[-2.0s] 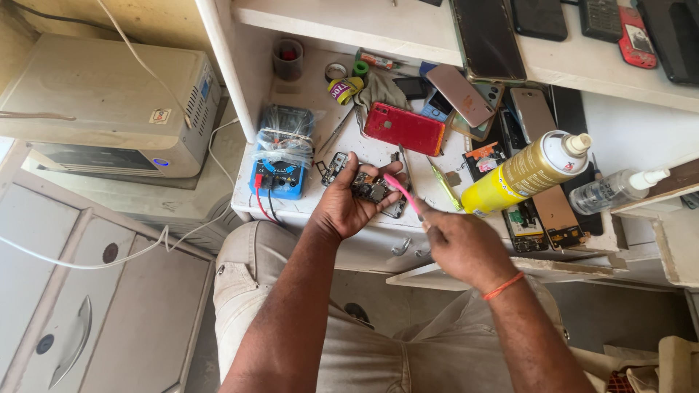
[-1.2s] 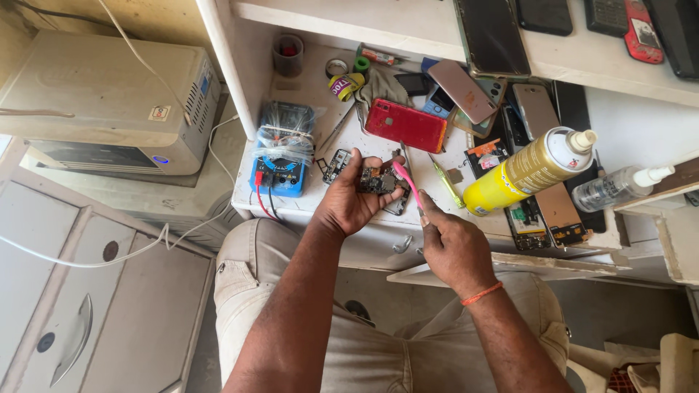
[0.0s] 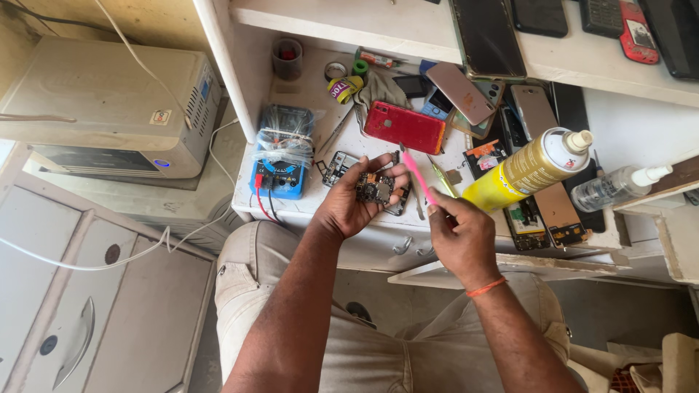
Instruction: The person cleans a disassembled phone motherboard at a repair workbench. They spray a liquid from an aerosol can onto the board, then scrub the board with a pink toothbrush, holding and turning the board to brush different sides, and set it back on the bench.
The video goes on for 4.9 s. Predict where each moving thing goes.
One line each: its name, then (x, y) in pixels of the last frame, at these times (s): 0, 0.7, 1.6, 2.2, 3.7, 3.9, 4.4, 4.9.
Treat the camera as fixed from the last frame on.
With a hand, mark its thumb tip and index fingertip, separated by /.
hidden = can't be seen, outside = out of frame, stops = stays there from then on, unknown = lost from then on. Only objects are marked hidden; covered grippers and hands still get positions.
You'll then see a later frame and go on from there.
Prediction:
pink toothbrush: (423, 184) (416, 200) (415, 201) (414, 208) (409, 207) (408, 207) (414, 203) (415, 204)
left hand: (364, 157)/(390, 159) (370, 161)/(392, 157) (368, 165)/(388, 155) (372, 172)/(386, 154) stops
right hand: (432, 209)/(430, 191) (430, 220)/(423, 207) (428, 223)/(424, 207) (431, 227)/(423, 217) (422, 229)/(417, 219) (425, 229)/(418, 218) (430, 221)/(425, 211) (426, 224)/(422, 216)

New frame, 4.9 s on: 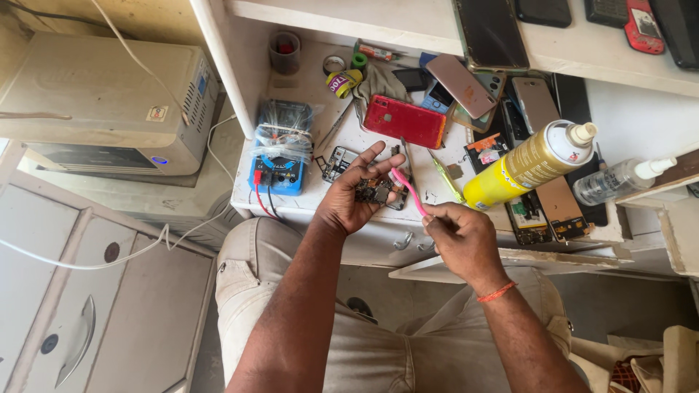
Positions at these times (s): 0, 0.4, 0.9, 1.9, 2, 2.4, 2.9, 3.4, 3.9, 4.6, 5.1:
pink toothbrush: (416, 199) (414, 206) (416, 204) (410, 204) (414, 200) (423, 200) (366, 193) (438, 175) (427, 181) (364, 206) (369, 207)
phone motherboard: (374, 190) (373, 190) (373, 190) (370, 190) (370, 190) (368, 182) (370, 180) (398, 174) (368, 182) stops
left hand: (373, 171)/(386, 144) (372, 170)/(384, 145) (373, 170)/(384, 145) (369, 168)/(381, 146) (370, 167)/(381, 145) (357, 153)/(385, 143) (362, 150)/(385, 140) (359, 150)/(386, 143) (328, 141)/(387, 143) (318, 143)/(392, 147) (324, 147)/(392, 150)
right hand: (427, 219)/(423, 211) (427, 226)/(422, 216) (429, 226)/(425, 218) (422, 227)/(421, 218) (424, 222)/(424, 213) (411, 221)/(419, 214) (365, 209)/(372, 178) (403, 182)/(406, 190) (407, 194)/(400, 203) (376, 217)/(383, 218) (382, 217)/(387, 224)

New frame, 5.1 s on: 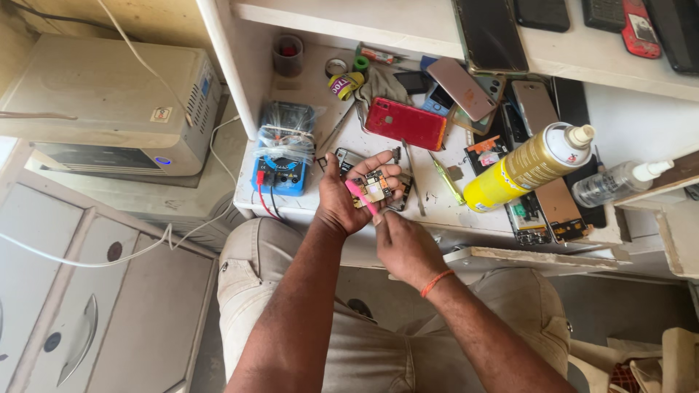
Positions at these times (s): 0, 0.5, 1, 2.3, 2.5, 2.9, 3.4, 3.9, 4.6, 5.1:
pink toothbrush: (370, 207) (386, 209) (397, 219) (400, 203) (413, 201) (440, 170) (416, 156) stops
phone motherboard: (370, 187) (370, 188) (369, 187) (370, 187) (371, 186) (370, 187) (371, 191) (409, 187) (353, 148) (381, 165)
left hand: (326, 148)/(393, 151) (332, 147)/(394, 152) (334, 147)/(392, 150) (335, 147)/(390, 148) (337, 143)/(393, 145) (333, 146)/(388, 146) (343, 144)/(395, 150) (391, 162)/(405, 152) (346, 141)/(325, 121) (418, 214)/(425, 156)
right hand: (383, 218)/(388, 224) (399, 220)/(404, 228) (405, 231)/(409, 242) (406, 216)/(412, 229) (417, 217)/(418, 232) (436, 192)/(449, 165) (385, 182)/(388, 189) (429, 188)/(424, 193) (419, 203)/(418, 193) (424, 181)/(414, 181)

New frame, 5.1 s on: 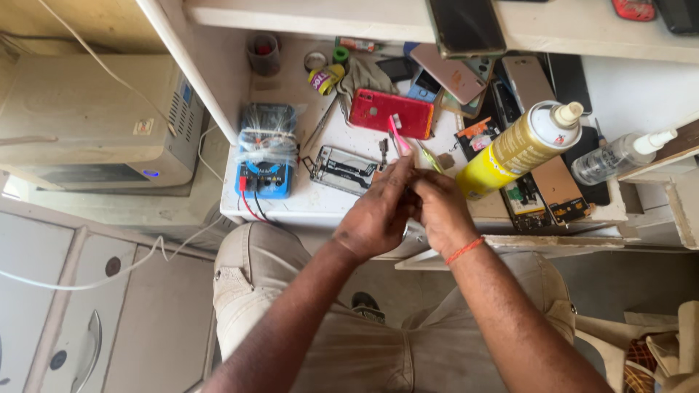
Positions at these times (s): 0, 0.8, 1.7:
phone motherboard: (366, 160) (410, 181) (408, 192)
left hand: (406, 208)/(407, 148) (361, 197)/(347, 148) (355, 198)/(350, 154)
right hand: (412, 173)/(402, 174) (416, 178)/(419, 164) (413, 188)/(414, 174)

